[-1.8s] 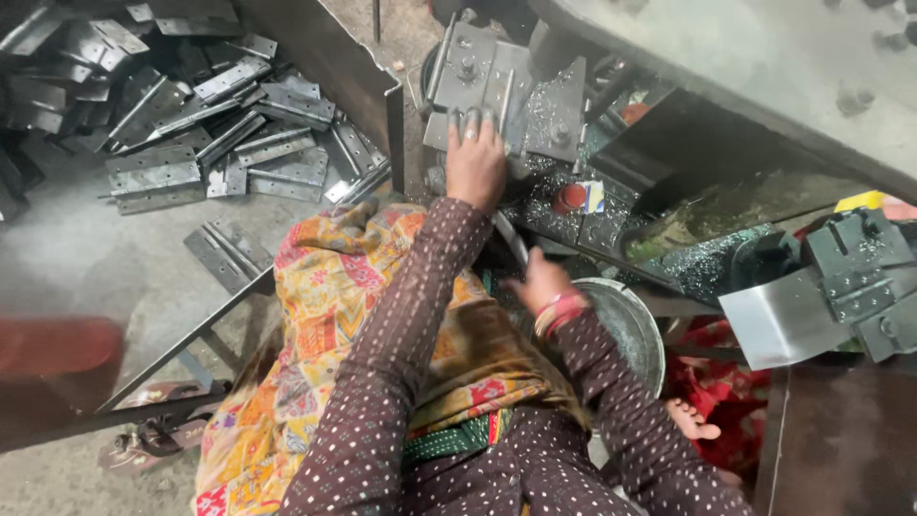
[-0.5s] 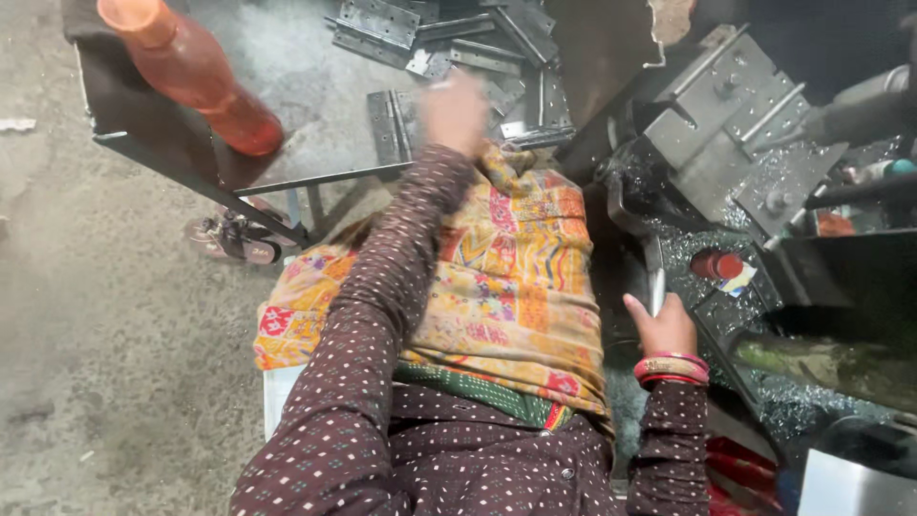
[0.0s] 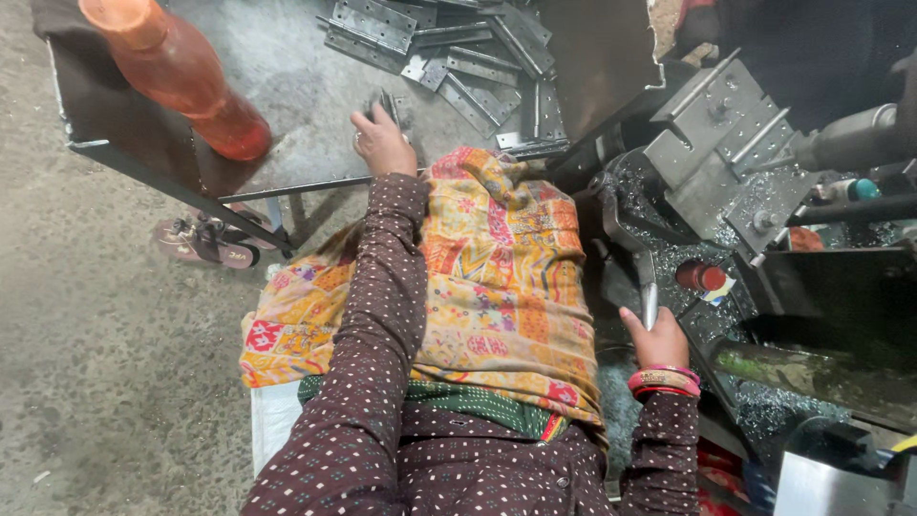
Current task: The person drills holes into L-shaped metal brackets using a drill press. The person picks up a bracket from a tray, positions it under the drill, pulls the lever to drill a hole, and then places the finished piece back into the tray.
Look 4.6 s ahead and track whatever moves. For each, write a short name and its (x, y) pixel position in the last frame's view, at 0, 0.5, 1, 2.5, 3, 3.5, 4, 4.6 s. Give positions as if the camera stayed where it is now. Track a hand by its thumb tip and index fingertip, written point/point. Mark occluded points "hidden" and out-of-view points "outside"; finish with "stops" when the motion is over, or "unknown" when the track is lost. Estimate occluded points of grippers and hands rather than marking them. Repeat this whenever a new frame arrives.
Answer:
bent metal drill press lever: (646, 284) (641, 295) (646, 290) (650, 282) (638, 288) (630, 294) (627, 295) (668, 298)
steel hinge bracket: (387, 112) (483, 84) (721, 181) (733, 166) (733, 168) (747, 150) (754, 141) (728, 235)
left hand: (396, 135)/(376, 108) (482, 108)/(468, 84) (693, 205)/(714, 170) (704, 204)/(704, 183) (704, 204)/(706, 182) (713, 191)/(717, 173) (716, 178)/(716, 166) (694, 238)/(706, 227)
right hand: (623, 309)/(649, 325) (616, 313)/(643, 322) (617, 313)/(647, 322) (624, 307)/(656, 314) (611, 315)/(645, 317) (602, 318)/(635, 320) (599, 318)/(626, 323) (688, 301)/(750, 313)

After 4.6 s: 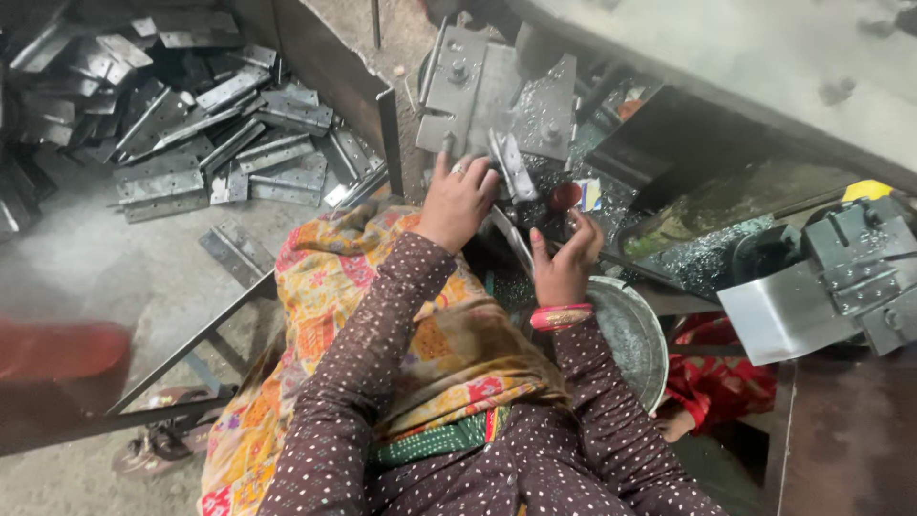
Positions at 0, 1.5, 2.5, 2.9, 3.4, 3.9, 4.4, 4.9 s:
steel hinge bracket: (512, 165) (498, 94) (503, 74) (513, 61) stops
steel hinge bracket: (236, 255) (236, 255) (236, 255) (236, 255) (236, 255) (230, 242) (241, 249) (471, 112)
left hand: (491, 183)/(493, 169) (497, 136)/(490, 119) (499, 132)/(497, 116) (504, 117)/(503, 117) (448, 151)/(445, 124) (230, 213)/(216, 210) (229, 222)/(217, 206) (466, 141)/(449, 107)
right hand: (533, 231)/(577, 209) (513, 263)/(541, 243) (509, 274)/(537, 256) (507, 281)/(532, 268) (506, 286)/(530, 281) (519, 277)/(545, 268) (512, 277)/(538, 269) (511, 271)/(537, 267)

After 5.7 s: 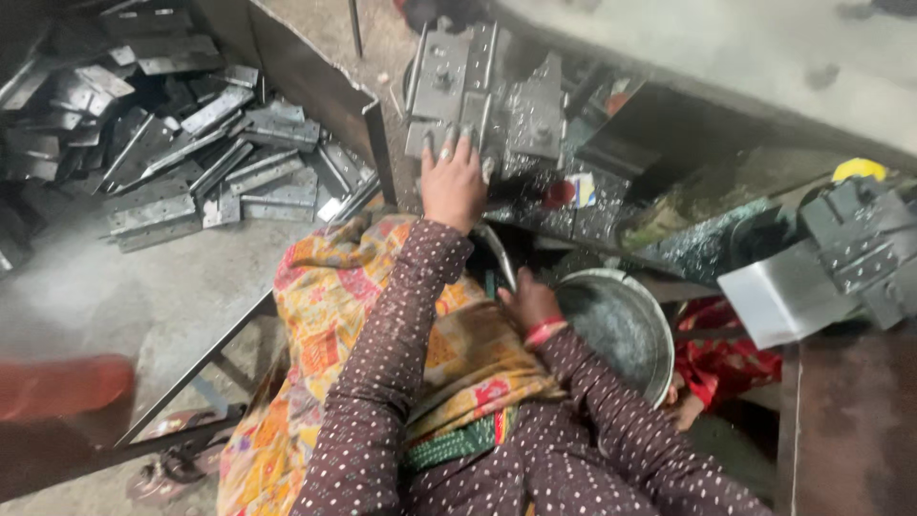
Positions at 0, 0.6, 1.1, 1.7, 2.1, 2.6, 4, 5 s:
bent metal drill press lever: (500, 258) (501, 260) (493, 261) (502, 247) (502, 245) (499, 230) (498, 243) (502, 231)
steel hinge bracket: (479, 123) (478, 116) (475, 96) (479, 69) (478, 78) (479, 96) (472, 116) (473, 113)
left hand: (474, 164)/(468, 144) (472, 157)/(467, 143) (476, 146)/(473, 131) (475, 114)/(471, 110) (472, 122)/(469, 115) (470, 155)/(471, 140) stops
right hand: (497, 289)/(519, 279) (496, 294)/(519, 280) (493, 294)/(514, 281) (496, 285)/(522, 272) (498, 284)/(522, 268) (503, 247)/(539, 213) (489, 274)/(522, 241) (501, 268)/(525, 250)

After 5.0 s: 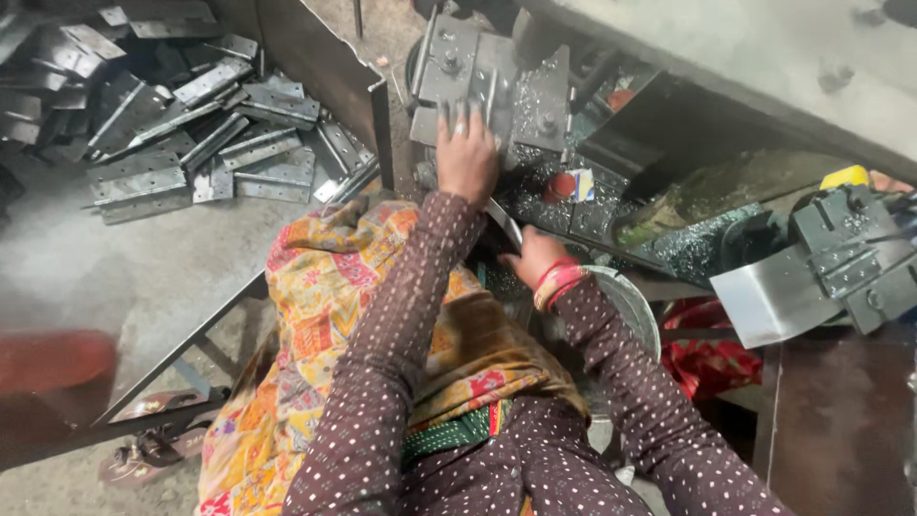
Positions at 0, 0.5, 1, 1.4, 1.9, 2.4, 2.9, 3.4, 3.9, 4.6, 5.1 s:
bent metal drill press lever: (506, 225) (505, 231) (506, 241) (508, 253) (490, 222) (512, 234) (492, 222) (502, 217) (509, 220) (499, 237) (500, 227)
steel hinge bracket: (487, 103) (488, 95) (498, 79) (498, 60) (491, 56) stops
steel hinge bracket: (259, 149) (259, 149) (259, 149) (259, 149) (259, 149) (250, 143) (264, 189) (466, 119) (477, 138) (483, 116) (482, 93)
left hand: (487, 145)/(480, 129) (488, 144)/(479, 125) (494, 134)/(487, 116) (499, 113)/(495, 114) (278, 176)/(265, 154) (227, 174)/(206, 144) (237, 224)/(236, 199) (462, 169)/(467, 143) (480, 199)/(486, 163) (479, 167)/(477, 146) (478, 138)/(470, 117)
right hand: (503, 262)/(528, 245) (501, 270)/(528, 251) (499, 278)/(525, 258) (503, 283)/(524, 271) (509, 239)/(530, 208) (525, 235)/(543, 217) (513, 239)/(527, 218) (515, 235)/(530, 217) (513, 236)/(528, 218) (499, 279)/(519, 248) (497, 268)/(523, 247)

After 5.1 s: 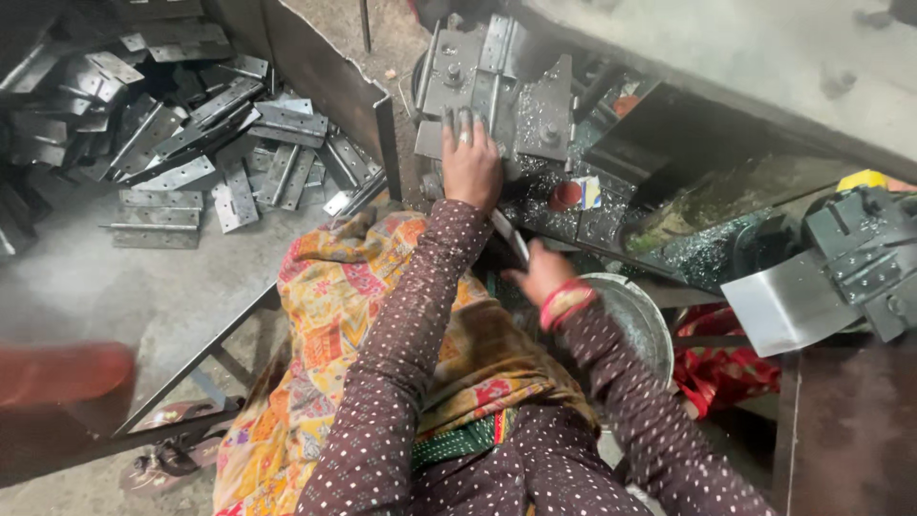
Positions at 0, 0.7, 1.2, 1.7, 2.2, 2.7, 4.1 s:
bent metal drill press lever: (510, 236) (501, 261) (504, 263) (515, 238) stops
steel hinge bracket: (491, 106) (492, 93) (497, 76) (493, 155) (462, 143) (482, 134) (490, 83)
left hand: (488, 150)/(480, 131) (485, 149)/(481, 129) (488, 125)/(485, 111) (487, 197)/(486, 174) (509, 148)/(514, 130) (481, 181)/(474, 144) (490, 134)/(485, 123)
right hand: (508, 278)/(533, 257) (498, 301)/(521, 286) (498, 298)/(521, 282) (528, 228)/(569, 199) (529, 231)/(573, 203) (520, 233)/(557, 207) (502, 277)/(530, 258)

